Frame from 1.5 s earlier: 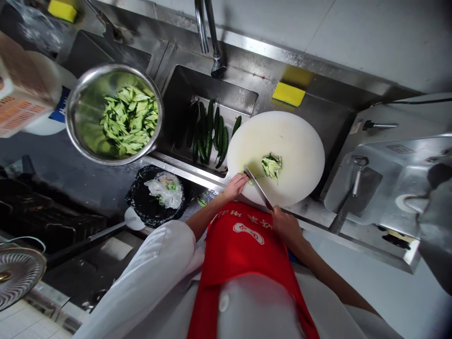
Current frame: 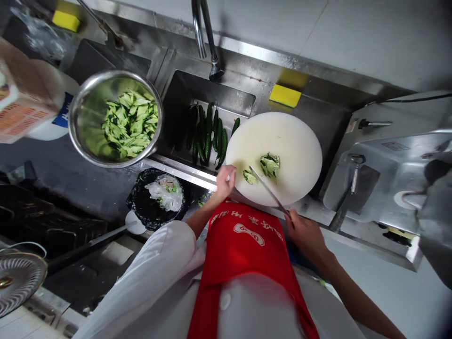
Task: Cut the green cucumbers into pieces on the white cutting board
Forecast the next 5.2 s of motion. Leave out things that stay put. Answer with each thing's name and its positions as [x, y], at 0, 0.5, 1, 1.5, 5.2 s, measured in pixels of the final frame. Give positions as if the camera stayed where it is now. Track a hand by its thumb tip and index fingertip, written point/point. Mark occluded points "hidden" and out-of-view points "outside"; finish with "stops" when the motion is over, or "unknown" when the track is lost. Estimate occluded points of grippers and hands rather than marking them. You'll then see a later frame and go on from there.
steel cleaver with black handle: [267, 188] [295, 194] [306, 185] [243, 164] [265, 163]
small pile of cucumber slices: [270, 165] [270, 165] [275, 168] [243, 154] hidden
left hand: [235, 173]/[237, 169] [264, 196]/[272, 172] [274, 186]/[282, 164] [252, 160]/[249, 147] [208, 79]/[210, 87]
right hand: [285, 216]/[288, 218] [319, 220]/[322, 215] [303, 203]/[305, 212] [241, 180]/[242, 184] [217, 105]/[226, 115]

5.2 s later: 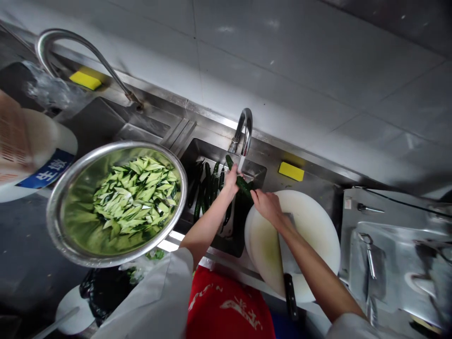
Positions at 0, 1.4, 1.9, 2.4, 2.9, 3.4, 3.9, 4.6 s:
long green cucumber: [240, 180] [243, 191] [246, 211] [253, 216] [277, 247] [314, 300] outside outside
metal vegetable peeler: [369, 254] [369, 254] [369, 254] [369, 254] [369, 254] [360, 242] [349, 228] outside
left hand: [237, 163]/[238, 169] [244, 183]/[240, 183] [235, 173]/[236, 175] [249, 169]/[248, 173] [277, 226]/[268, 221] [323, 297]/[304, 255] outside/[258, 312] outside
right hand: [251, 193]/[255, 198] [245, 198]/[244, 193] [259, 234]/[254, 218] [275, 253]/[271, 236] [293, 284]/[289, 265] unknown

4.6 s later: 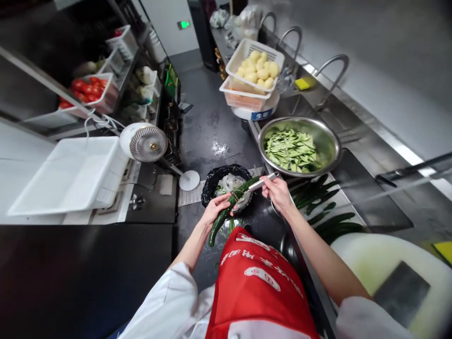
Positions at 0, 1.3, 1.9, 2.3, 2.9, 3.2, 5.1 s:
long green cucumber: [227, 207] [202, 194] [199, 196] [202, 197] [264, 186] [343, 199] [401, 193]
metal vegetable peeler: [261, 182] [230, 147] [223, 152] [226, 147] [409, 316] outside hidden
left hand: [231, 203]/[233, 194] [202, 193]/[208, 194] [198, 197]/[205, 194] [200, 196]/[209, 195] [265, 194]/[260, 195] [339, 206]/[339, 201] [419, 204]/[408, 194]
right hand: [265, 178]/[261, 179] [226, 142]/[229, 144] [218, 148]/[222, 150] [221, 145]/[224, 147] [436, 336]/outside outside [363, 301]/[385, 313]

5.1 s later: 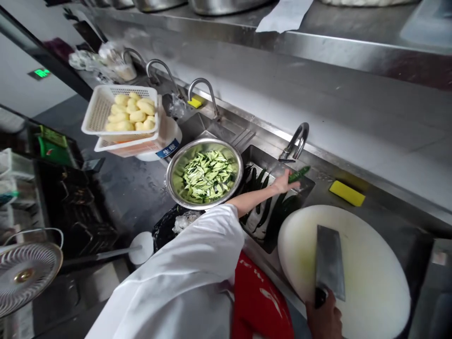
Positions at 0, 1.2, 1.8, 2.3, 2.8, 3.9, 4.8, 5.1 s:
steel cleaver with black handle: [329, 264] [339, 293] [367, 304] [355, 285] [343, 292] [328, 285] [329, 286] [327, 281]
long green cucumber: [291, 180] [315, 247] [316, 250] [316, 250] [311, 245] [309, 238] [311, 236] [310, 233]
small cucumber end piece: hidden [337, 284] [350, 279] hidden hidden hidden hidden hidden
left hand: [303, 185]/[296, 177] [329, 283]/[330, 280] [358, 287]/[355, 280] [205, 249]/[206, 244] [328, 274]/[327, 268] [318, 259]/[319, 255] [319, 259]/[322, 257] [317, 252]/[319, 249]
right hand: [314, 298]/[331, 291] outside outside [363, 323]/[365, 325] outside [346, 337]/[344, 336] [343, 336]/[340, 334] [338, 323]/[337, 326]

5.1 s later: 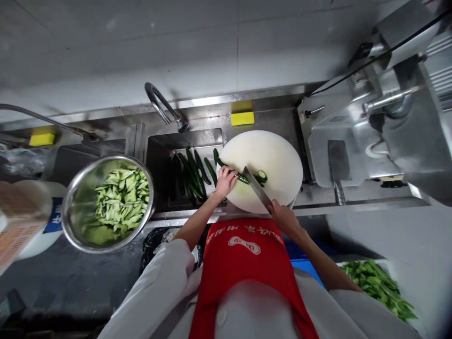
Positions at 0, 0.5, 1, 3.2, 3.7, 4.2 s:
steel cleaver with black handle: [258, 188] [250, 187] [241, 183] [247, 189] [242, 188] [228, 185]
long green cucumber: hidden hidden hidden [220, 161] [207, 165] [193, 163]
long green cucumber: hidden hidden hidden [215, 164] [202, 170] [183, 161]
left hand: [238, 177]/[239, 174] [237, 176]/[240, 175] [230, 172]/[233, 171] [225, 174]/[221, 177] [213, 184]/[213, 183] [195, 186]/[190, 179]
right hand: [269, 207]/[271, 209] [261, 209]/[262, 209] [252, 205]/[252, 205] [254, 210]/[262, 205] [250, 199]/[254, 194] [175, 123]/[178, 126]

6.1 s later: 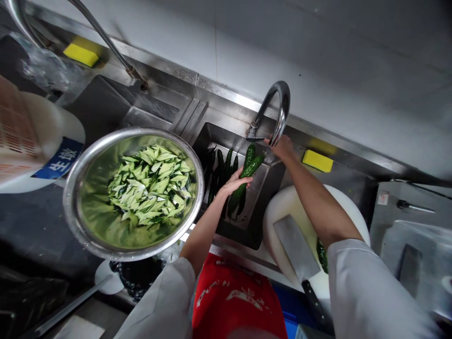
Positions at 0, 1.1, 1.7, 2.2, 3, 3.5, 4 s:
steel cleaver with black handle: [297, 251] [324, 256] [345, 256] [330, 272] [356, 321] [341, 286] hidden
long green cucumber: [247, 175] [273, 235] [280, 221] [279, 221] [294, 236] [294, 236] [292, 230]
long green cucumber: [244, 169] [242, 219] stops
small cucumber end piece: hidden hidden hidden [324, 261] [309, 262] [180, 281] hidden
left hand: [252, 178]/[251, 171] [280, 248]/[285, 235] [314, 260]/[313, 254] [314, 260]/[313, 254] [315, 271]/[311, 259] [193, 275]/[193, 269] [313, 256]/[312, 248]
right hand: [274, 133]/[274, 137] [331, 305]/[328, 304] [345, 290]/[340, 285] [333, 312]/[328, 311] outside [342, 318]/[343, 323] unknown

